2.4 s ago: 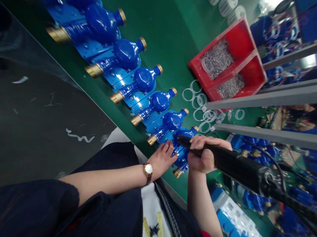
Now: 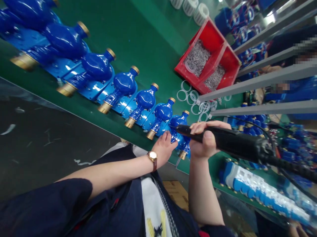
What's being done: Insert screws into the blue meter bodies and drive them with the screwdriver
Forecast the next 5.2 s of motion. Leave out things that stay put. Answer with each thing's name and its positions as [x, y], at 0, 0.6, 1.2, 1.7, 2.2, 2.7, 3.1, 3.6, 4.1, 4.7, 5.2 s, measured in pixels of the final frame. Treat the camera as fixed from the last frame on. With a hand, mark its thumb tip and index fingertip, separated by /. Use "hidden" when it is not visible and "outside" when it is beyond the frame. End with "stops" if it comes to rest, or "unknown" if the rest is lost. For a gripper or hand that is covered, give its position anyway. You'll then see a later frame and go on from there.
black electric screwdriver: [228, 141] [214, 133] [211, 128] [233, 134] [210, 126] [207, 125] [221, 127] [200, 123] [199, 116] [197, 116] [195, 120]
left hand: [171, 145]/[176, 141] [172, 145]/[177, 142] [173, 145]/[176, 141] [161, 142]/[169, 136] [155, 137]/[161, 130] [155, 139]/[161, 129] [158, 143]/[165, 131] [167, 145]/[171, 135] [166, 140]/[172, 137] [165, 143]/[174, 135] [151, 131]/[156, 125]
right hand: [209, 131]/[215, 126] [196, 126]/[199, 124] [193, 122]/[197, 119] [211, 124]/[217, 119] [191, 120]/[195, 116] [189, 121]/[193, 115] [204, 121]/[208, 114] [186, 114]/[192, 112] [184, 110]/[190, 110] [186, 111]/[191, 109] [178, 111]/[185, 109]

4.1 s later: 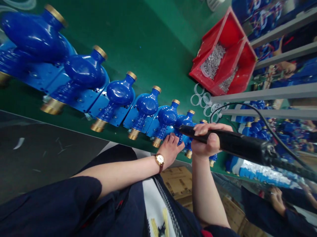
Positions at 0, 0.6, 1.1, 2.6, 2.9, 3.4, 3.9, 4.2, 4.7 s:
black electric screwdriver: [229, 142] [224, 139] [227, 149] [226, 145] [207, 135] [203, 127] [201, 125] [223, 136] [201, 136]
left hand: [177, 147]/[182, 142] [175, 150]/[184, 141] [161, 140]/[166, 133] [162, 139]/[167, 134] [163, 138]/[167, 134] [164, 139]/[167, 135] [163, 145]/[171, 134] [142, 135]/[149, 126] [142, 133]/[149, 126]
right hand: [210, 133]/[214, 130] [211, 133]/[215, 129] [205, 136]/[211, 132] [196, 129]/[202, 123] [181, 125]/[188, 120] [180, 122]/[184, 115] [181, 123]/[187, 114] [202, 126]/[204, 117] [177, 127]/[184, 118]

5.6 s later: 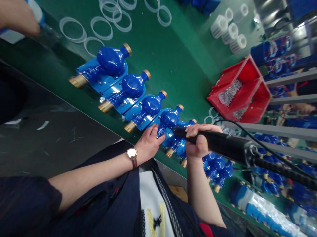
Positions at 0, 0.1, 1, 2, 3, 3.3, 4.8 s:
black electric screwdriver: [218, 143] [216, 146] [205, 124] [219, 131] [213, 191] [210, 184] hidden
left hand: [158, 141]/[165, 135] [158, 141]/[165, 135] [161, 140]/[166, 136] [158, 145]/[166, 136] [173, 134]/[176, 116] [175, 133]/[176, 116] [178, 128]/[179, 118]
right hand: [199, 136]/[203, 131] [196, 135]/[201, 131] [184, 116]/[189, 112] [200, 120]/[203, 115] [188, 170]/[196, 164] [187, 165]/[194, 159] unknown

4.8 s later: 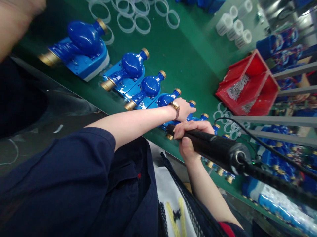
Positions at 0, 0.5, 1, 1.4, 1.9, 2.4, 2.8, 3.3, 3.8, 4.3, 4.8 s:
black electric screwdriver: hidden [290, 204] [243, 178] [248, 181] [245, 180] [233, 174] [229, 170] [272, 201] [259, 194] [252, 188] [252, 183]
left hand: [191, 123]/[190, 114] [189, 126]/[190, 111] [202, 136]/[203, 124] [200, 140]/[202, 124] [200, 139]/[203, 123] [201, 139]/[202, 124] [200, 137]/[202, 123] stops

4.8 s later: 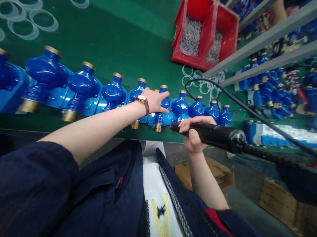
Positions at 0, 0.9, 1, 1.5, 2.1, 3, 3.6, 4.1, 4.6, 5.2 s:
black electric screwdriver: [212, 135] [215, 143] [212, 139] [207, 134] [275, 153] [262, 141] [270, 146] [255, 147] [246, 146] [287, 152]
left hand: [169, 113]/[168, 95] [188, 117]/[187, 100] [187, 117]/[188, 100] [187, 116]/[186, 102] [204, 119]/[200, 105] [203, 119]/[199, 105] [210, 116]/[210, 108] [206, 123]/[204, 107] stops
right hand: [191, 131]/[195, 124] [188, 134]/[194, 127] [186, 132]/[192, 126] [183, 126]/[189, 121] [258, 143]/[259, 139] [241, 133]/[242, 131] [251, 140]/[252, 134] [231, 138]/[232, 134] [220, 135]/[223, 132] [267, 145]/[267, 138]

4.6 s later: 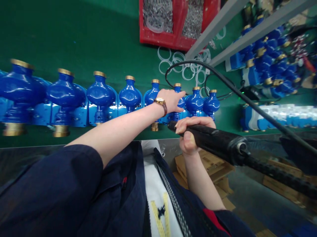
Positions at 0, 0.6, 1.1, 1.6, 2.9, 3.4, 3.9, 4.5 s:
black electric screwdriver: [213, 141] [269, 143] [264, 152] [258, 146] [239, 161] [230, 154] [293, 177] [270, 156]
right hand: [182, 130]/[188, 125] [243, 136]/[245, 127] [233, 143]/[237, 134] [237, 138]/[237, 132] [207, 147]/[213, 137] [198, 144]/[204, 135] [239, 152]/[236, 139] [243, 145]/[247, 138]

